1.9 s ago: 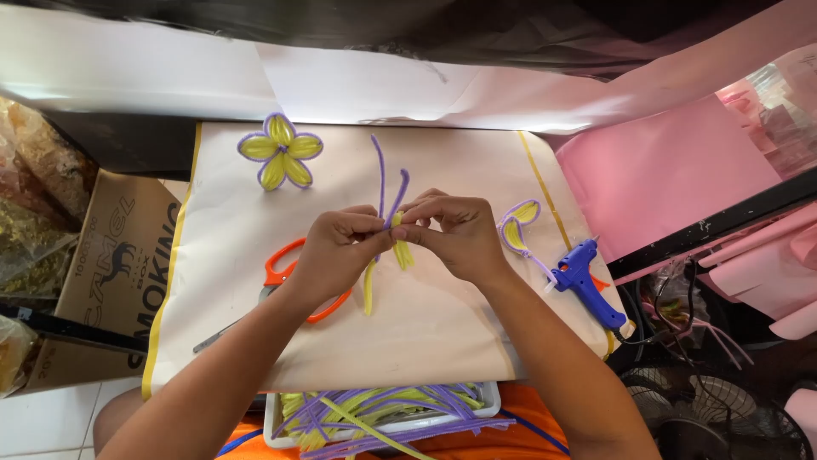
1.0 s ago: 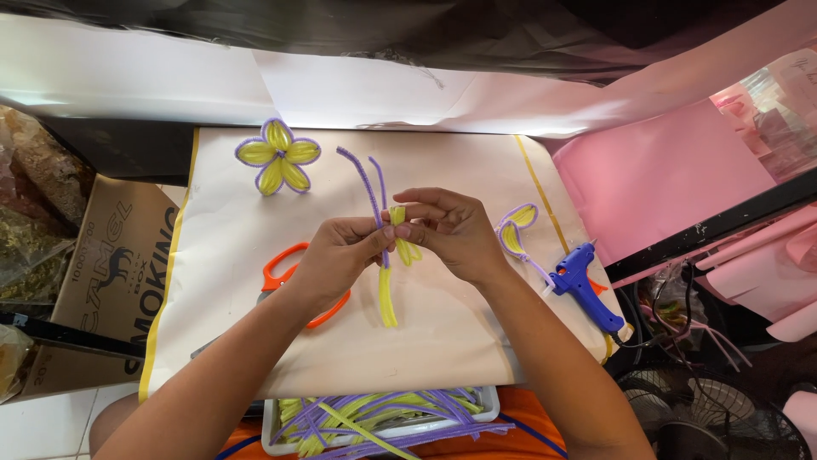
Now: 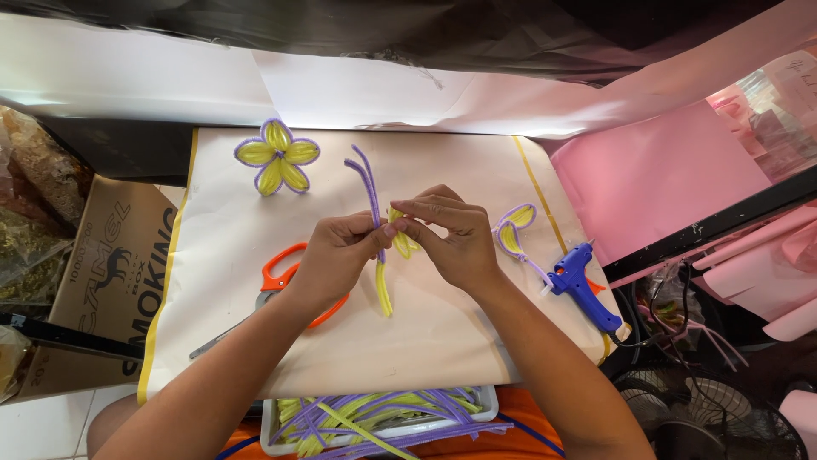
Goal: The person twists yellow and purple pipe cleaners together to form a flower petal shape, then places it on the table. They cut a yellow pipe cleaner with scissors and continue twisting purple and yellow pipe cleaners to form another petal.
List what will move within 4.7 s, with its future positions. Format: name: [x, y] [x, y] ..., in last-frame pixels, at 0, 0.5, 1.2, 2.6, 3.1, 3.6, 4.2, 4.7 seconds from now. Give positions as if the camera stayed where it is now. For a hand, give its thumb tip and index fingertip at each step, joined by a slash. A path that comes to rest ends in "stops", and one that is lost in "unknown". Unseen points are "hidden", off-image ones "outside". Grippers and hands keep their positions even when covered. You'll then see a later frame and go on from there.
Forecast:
left hand: [397, 225]/[400, 236] [394, 230]/[392, 253] [398, 232]/[401, 253] [399, 234]/[406, 250] [399, 230]/[397, 258] [415, 247]/[396, 268] [391, 227]/[402, 249] [393, 224]/[404, 235]
right hand: [395, 223]/[395, 205] [395, 221]/[399, 204] [394, 228]/[399, 198] [391, 234]/[388, 220] [395, 232]/[398, 221] [397, 226]/[406, 223] [404, 210]/[405, 206] [411, 204]/[408, 192]

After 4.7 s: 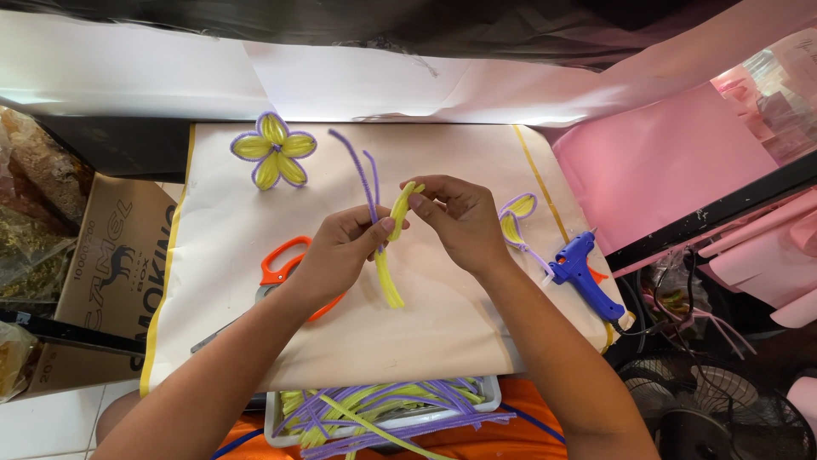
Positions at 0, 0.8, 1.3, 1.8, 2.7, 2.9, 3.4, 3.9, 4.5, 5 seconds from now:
yellow and purple pipe cleaner bundle: [384, 229] [373, 229] [369, 230] [368, 215] [380, 214] [376, 217] [377, 225] stops
left hand: [391, 216]/[402, 227] [383, 212]/[384, 220] [381, 218]/[383, 226] [367, 204]/[377, 209] [376, 206]/[399, 176] [367, 202]/[390, 172] [380, 206]/[397, 171] stops
right hand: [409, 195]/[405, 184] [384, 219]/[386, 212] [401, 223]/[381, 206] [400, 217]/[393, 213] [392, 218]/[388, 215] [389, 220]/[390, 222] [385, 226]/[375, 226] [371, 235]/[366, 220] [372, 243]/[384, 288] [384, 221]/[381, 252]

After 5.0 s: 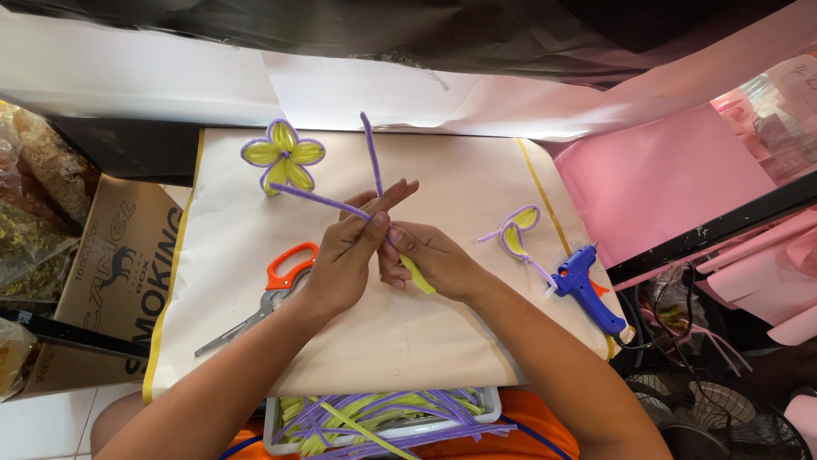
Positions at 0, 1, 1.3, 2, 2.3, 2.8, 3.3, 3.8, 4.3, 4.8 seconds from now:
yellow and purple pipe cleaner bundle: [388, 234] [402, 217] [397, 229] [389, 224] [393, 223] [386, 221] [396, 229] [395, 245] [403, 262] [396, 259]
left hand: [382, 213]/[402, 180] [372, 204]/[309, 143] [403, 233]/[404, 211] [391, 228]/[385, 215] [394, 227]/[389, 215] [384, 221]/[379, 210] [391, 233]/[385, 221] [311, 167]/[310, 161] [393, 266]/[394, 259] [376, 253]/[387, 257]
right hand: [390, 229]/[386, 259] [411, 211]/[401, 241] [403, 221]/[396, 255] [388, 247]/[396, 209] [398, 224]/[392, 219] [387, 237]/[387, 209] [402, 230]/[408, 251] [404, 243]/[411, 268] [408, 265]/[412, 287] [422, 268]/[424, 264]

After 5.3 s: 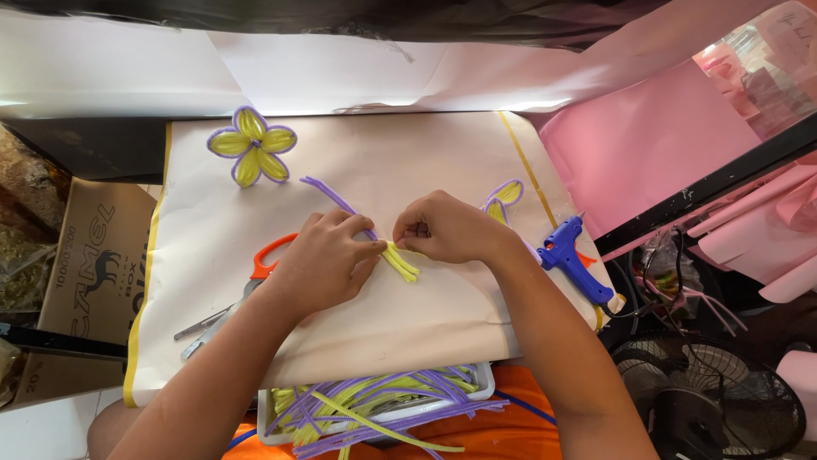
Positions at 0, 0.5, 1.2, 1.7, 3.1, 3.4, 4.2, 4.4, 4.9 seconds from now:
left hand: [374, 259]/[383, 255] [371, 265]/[381, 265] [369, 264]/[382, 263] [372, 275]/[387, 266] [371, 273]/[383, 259] [370, 278]/[385, 260] [368, 278]/[383, 264] [368, 280]/[382, 267] [378, 285]/[382, 266]
right hand: [402, 244]/[405, 248] [408, 250]/[408, 253] [406, 236]/[388, 239] [416, 230]/[401, 234] [427, 241]/[421, 242] [409, 269]/[412, 265] [413, 240]/[418, 240] [416, 237]/[424, 234] [414, 253]/[412, 250]

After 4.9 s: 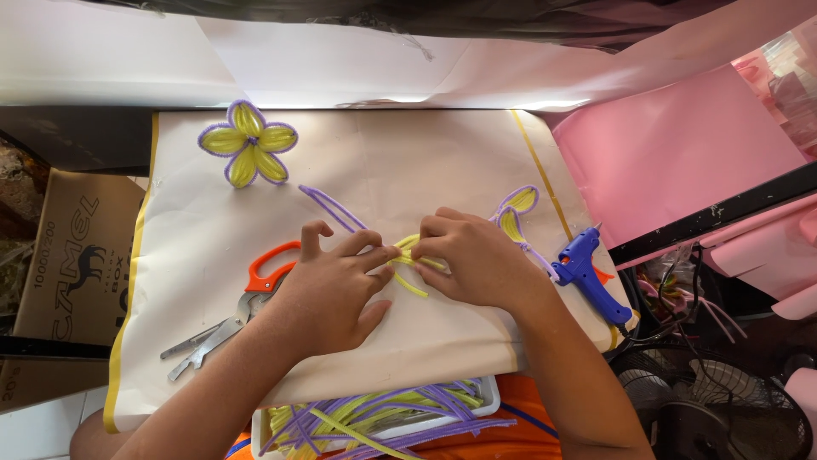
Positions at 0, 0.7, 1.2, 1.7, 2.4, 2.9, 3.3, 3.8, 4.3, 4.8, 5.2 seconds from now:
yellow and purple pipe cleaner bundle: [397, 252] [398, 253] [396, 253] [397, 256] [397, 251] [401, 252] [398, 252] [383, 254] stops
left hand: [382, 300]/[386, 278] [381, 296]/[392, 274] [378, 295]/[388, 269] [384, 267]/[380, 273] [394, 259]/[388, 265] [395, 269]/[400, 270] [395, 267]/[393, 268] [368, 248]/[364, 254] [365, 248]/[356, 253] [372, 261]/[368, 245] [379, 269]/[381, 248]
right hand: [422, 266]/[419, 263] [428, 250]/[413, 246] [426, 249]/[416, 245] [409, 262]/[417, 243] [423, 254]/[410, 240] [416, 263]/[398, 234] [406, 298]/[402, 251] [398, 298]/[409, 245] [396, 307]/[398, 247] [387, 306]/[391, 247] [388, 305]/[391, 247]

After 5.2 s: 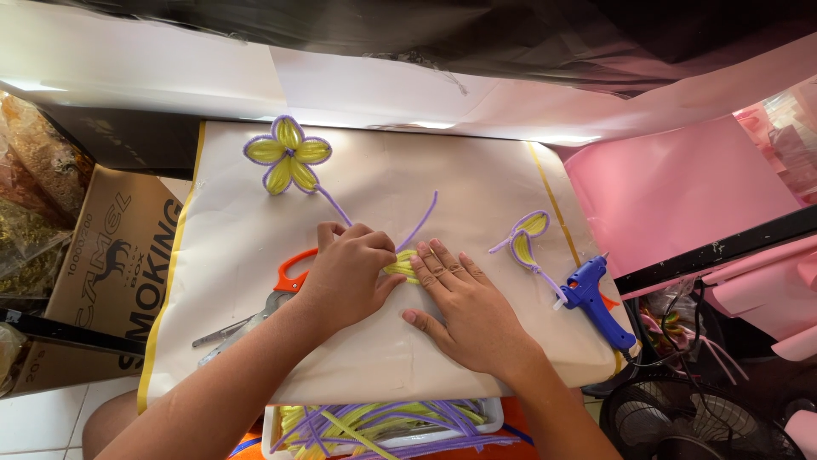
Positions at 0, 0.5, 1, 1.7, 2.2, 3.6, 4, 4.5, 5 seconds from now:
yellow and purple pipe cleaner bundle: [400, 263] [408, 266] [405, 263] [399, 267] [402, 269] [409, 271] [408, 270] [414, 271] [415, 276]
left hand: [398, 280]/[401, 261] [403, 277]/[411, 270] [398, 273]/[401, 268] [372, 275]/[385, 271] [384, 276]/[393, 277] [402, 277]/[401, 272] [383, 272]/[387, 278] [405, 278]/[408, 284] [404, 279]/[408, 285]
right hand: [406, 315]/[411, 260] [404, 314]/[414, 247] [397, 307]/[411, 260] [391, 310]/[412, 260] [397, 302]/[413, 261] [428, 290]/[411, 263] [426, 289]/[415, 262] [425, 289]/[414, 266] [420, 291]/[420, 270]

